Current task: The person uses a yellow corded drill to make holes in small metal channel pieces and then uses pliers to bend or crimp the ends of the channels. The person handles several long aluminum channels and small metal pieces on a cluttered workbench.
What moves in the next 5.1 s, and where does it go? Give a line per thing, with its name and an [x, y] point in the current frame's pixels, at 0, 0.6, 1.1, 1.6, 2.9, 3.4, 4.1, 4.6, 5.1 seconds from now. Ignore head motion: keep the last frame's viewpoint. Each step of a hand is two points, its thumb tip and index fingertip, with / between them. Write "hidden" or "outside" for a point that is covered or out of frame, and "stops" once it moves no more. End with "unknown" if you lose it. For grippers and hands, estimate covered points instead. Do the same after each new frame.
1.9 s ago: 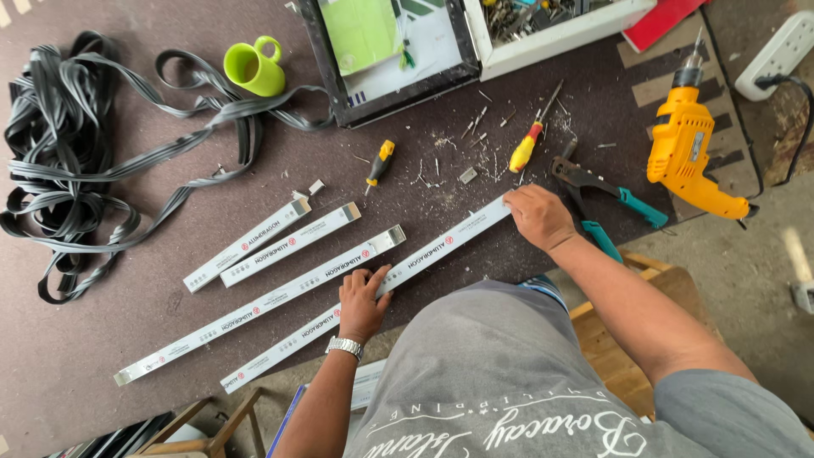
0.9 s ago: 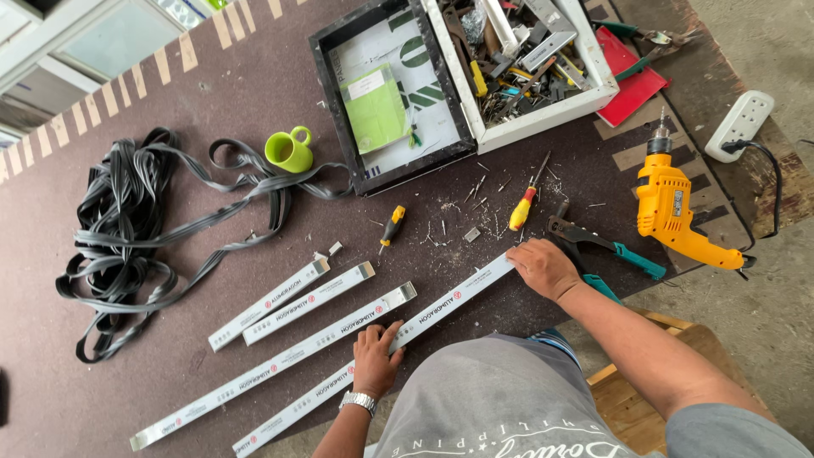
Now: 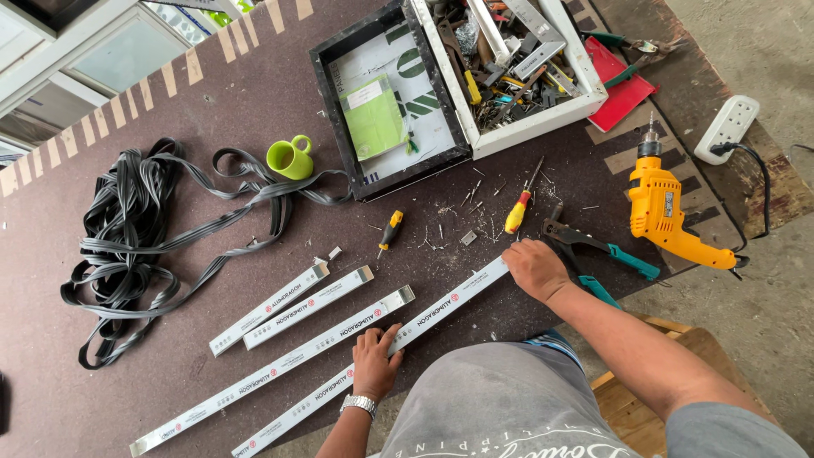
yellow corded drill: [660, 210] [660, 210] [660, 210] [660, 210] [660, 210] [661, 208] [659, 252] [559, 312] [546, 307]
long white aluminum channel: [375, 352] [372, 355] [368, 363] [373, 369] [426, 363] [417, 356] [368, 368] [376, 339] [374, 346]
left hand: [401, 352]/[397, 325] [400, 352]/[397, 324] [432, 341]/[421, 311] [485, 308]/[480, 283] [514, 305]/[498, 298] [519, 300]/[499, 289] [485, 312]/[483, 291] [491, 276]/[476, 255] [493, 275]/[476, 261]
right hand: [508, 261]/[508, 262] [499, 269]/[505, 265] [492, 275]/[497, 270] [489, 290]/[493, 285] [626, 227]/[625, 222] [648, 251]/[682, 179] [657, 281]/[654, 231] [552, 340]/[554, 280] [533, 330]/[537, 278]

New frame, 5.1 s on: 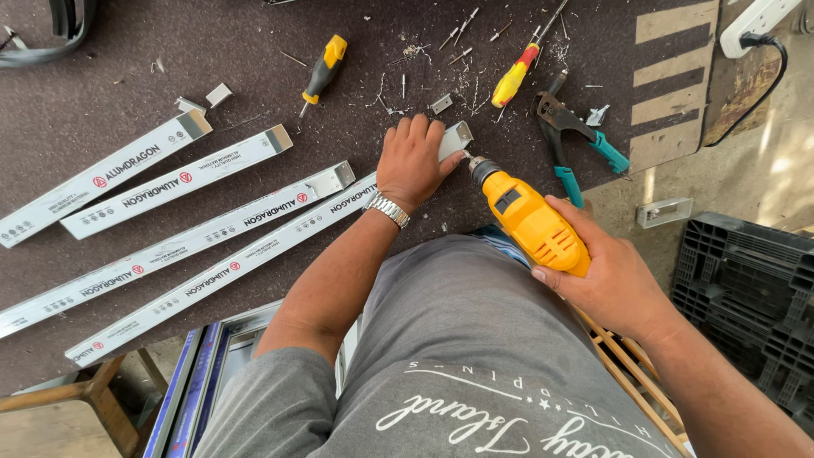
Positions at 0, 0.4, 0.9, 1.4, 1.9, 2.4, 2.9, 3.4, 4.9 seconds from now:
yellow corded drill: [532, 223] [534, 218] [537, 207] [532, 198] [527, 201] [545, 191] [547, 189] [546, 188] [519, 190]
long white aluminum channel: [277, 242] [276, 241] [271, 244] [264, 245] stops
right hand: [537, 273]/[552, 198] [532, 267]/[550, 189] [531, 255]/[543, 173] [529, 243]/[535, 162] [528, 249]/[518, 160] [548, 242]/[550, 160] [547, 243]/[548, 160] [545, 240]/[545, 157] [533, 246]/[513, 152]

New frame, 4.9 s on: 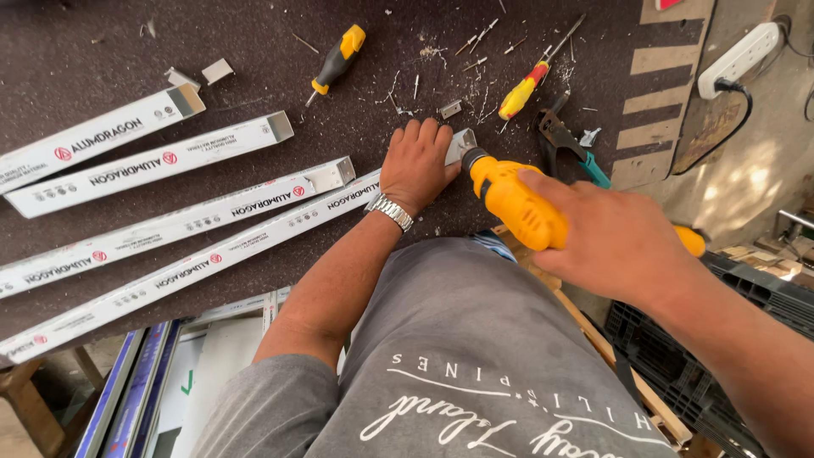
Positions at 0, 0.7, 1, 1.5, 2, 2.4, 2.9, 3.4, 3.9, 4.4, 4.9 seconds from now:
yellow corded drill: [519, 201] [610, 189] [613, 164] [641, 149] [641, 145] [643, 154] [633, 142] [608, 209] [497, 229] [486, 222] [485, 218]
long white aluminum channel: [248, 244] [298, 231] stops
small metal bracket: [218, 71] [218, 71] [340, 92] [498, 118] hidden hidden hidden [499, 178] [493, 190] [487, 187] [487, 184]
left hand: [457, 162]/[446, 136] [363, 119]/[353, 102] [215, 101]/[209, 94] [452, 122]/[450, 120] [463, 140]/[481, 129] [473, 146]/[483, 138] [465, 148]/[480, 145] [457, 159]/[464, 160] [455, 170]/[459, 171] [452, 166]/[454, 165] [442, 168]/[447, 169]
right hand: [540, 258]/[525, 164] [586, 207]/[602, 193] [576, 205]/[635, 175] [589, 197]/[639, 161] [582, 199]/[636, 150] [585, 198]/[640, 151] [589, 190]/[654, 150] [581, 235]/[639, 205] [470, 262]/[523, 231] [463, 251]/[512, 222] [463, 251]/[508, 222]

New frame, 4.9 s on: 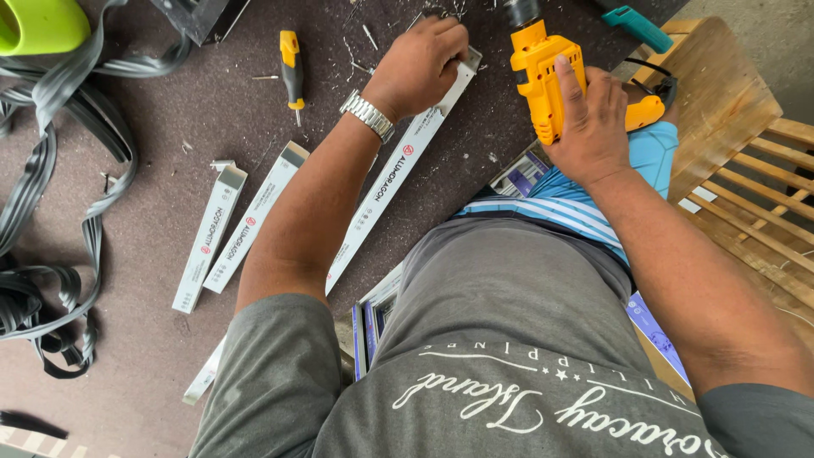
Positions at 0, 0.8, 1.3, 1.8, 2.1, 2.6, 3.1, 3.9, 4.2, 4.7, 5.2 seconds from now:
yellow corded drill: [544, 76] [543, 78] [558, 85] [552, 178] [539, 160] [513, 138] [470, 137] [461, 143] [461, 139] [475, 129] [552, 173]
small metal bracket: [471, 56] [475, 70] [472, 72] [466, 73] [467, 76] [468, 78] [466, 70] [462, 67] [457, 67] [448, 64] [446, 65]
left hand: [451, 60]/[456, 58] [435, 77]/[473, 59] [442, 70]/[465, 65] [444, 71]/[467, 66] [436, 77]/[467, 67] [438, 80]/[462, 74] [454, 74]/[466, 63] [443, 70]/[457, 65] [434, 71]/[447, 66] [432, 65]/[437, 64] [439, 78]/[448, 70]
right hand: [546, 128]/[566, 65] [545, 127]/[563, 68] [566, 150]/[584, 64] [584, 242]/[572, 139] [572, 223]/[558, 121] [529, 195]/[535, 102] [487, 201]/[486, 100] [480, 209]/[473, 104] [478, 208]/[472, 106] [486, 199]/[478, 98] [569, 229]/[571, 133]

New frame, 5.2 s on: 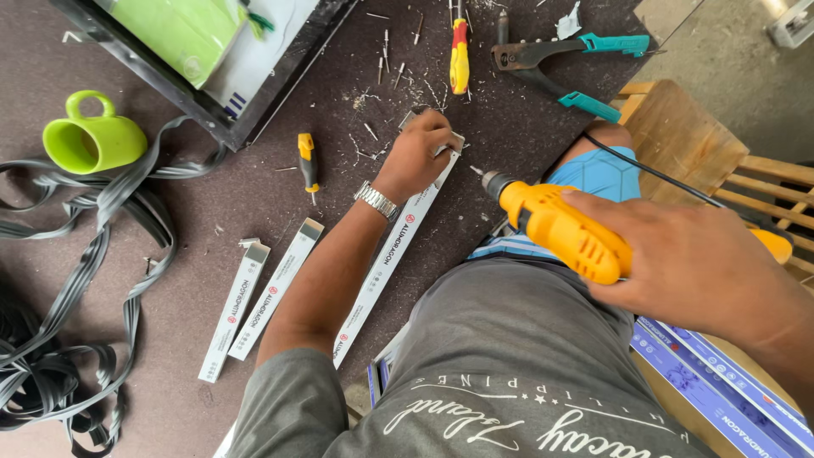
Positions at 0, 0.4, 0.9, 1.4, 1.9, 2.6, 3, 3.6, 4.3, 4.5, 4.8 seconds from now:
yellow corded drill: [562, 229] [638, 162] [667, 119] [666, 113] [658, 106] [611, 116] [618, 111] [630, 109] [640, 119] [644, 109] [632, 103]
small metal bracket: [453, 142] [522, 73] [549, 74] [550, 70] [548, 72] [541, 76] [541, 76] [541, 75] [538, 78] stops
left hand: [447, 153]/[455, 147] [510, 76]/[509, 70] [543, 72]/[543, 65] [542, 67]/[543, 62] [541, 65]/[537, 67] [537, 69]/[533, 69] [536, 70]/[534, 68] [535, 68]/[534, 66] [528, 71]/[531, 69] stops
right hand: [585, 278]/[573, 194] [638, 227]/[661, 139] [666, 187]/[685, 97] [664, 181]/[683, 91] [656, 170]/[676, 84] [628, 190]/[630, 98] [632, 191]/[616, 102] [677, 157]/[620, 114] [654, 198]/[626, 114] [674, 175]/[619, 117] [665, 149]/[604, 116]

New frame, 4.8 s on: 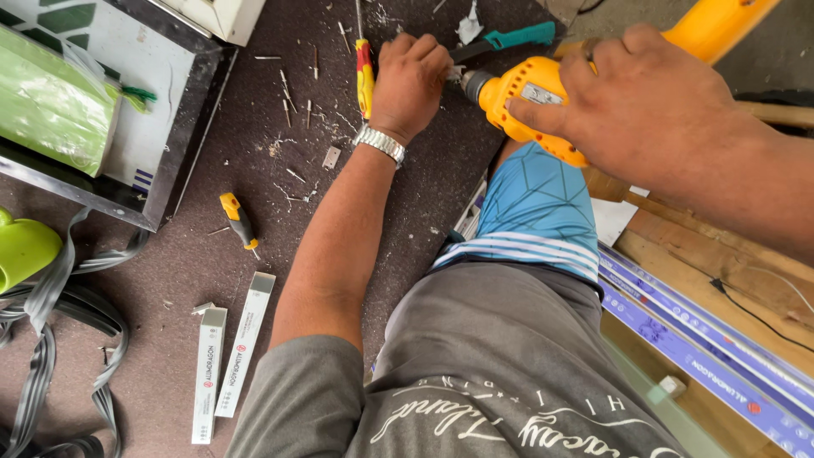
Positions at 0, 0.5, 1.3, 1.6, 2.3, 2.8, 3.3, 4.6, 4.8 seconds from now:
yellow corded drill: [534, 102] [538, 117] [547, 5] outside [558, 31] stops
teal-handled rivet pliers: [481, 48] [481, 48] [481, 48] [481, 48] [497, 94] [480, 177] [492, 257] [475, 259] [475, 267]
small metal bracket: [454, 74] [453, 65] [365, 148] [363, 160] [360, 171] [357, 178] stops
small silver rivet: hidden hidden hidden hidden [306, 105] [330, 189] [400, 220] [397, 228] [402, 241]
left hand: [442, 64]/[445, 63] [442, 66]/[441, 65] [365, 155]/[362, 141] [357, 167]/[354, 157] [332, 124]/[328, 123] [327, 200]/[329, 174] [399, 224]/[403, 209] [394, 230]/[403, 220] [384, 241]/[408, 234]
right hand: [591, 131]/[522, 108] [547, 174]/[553, 94] unknown

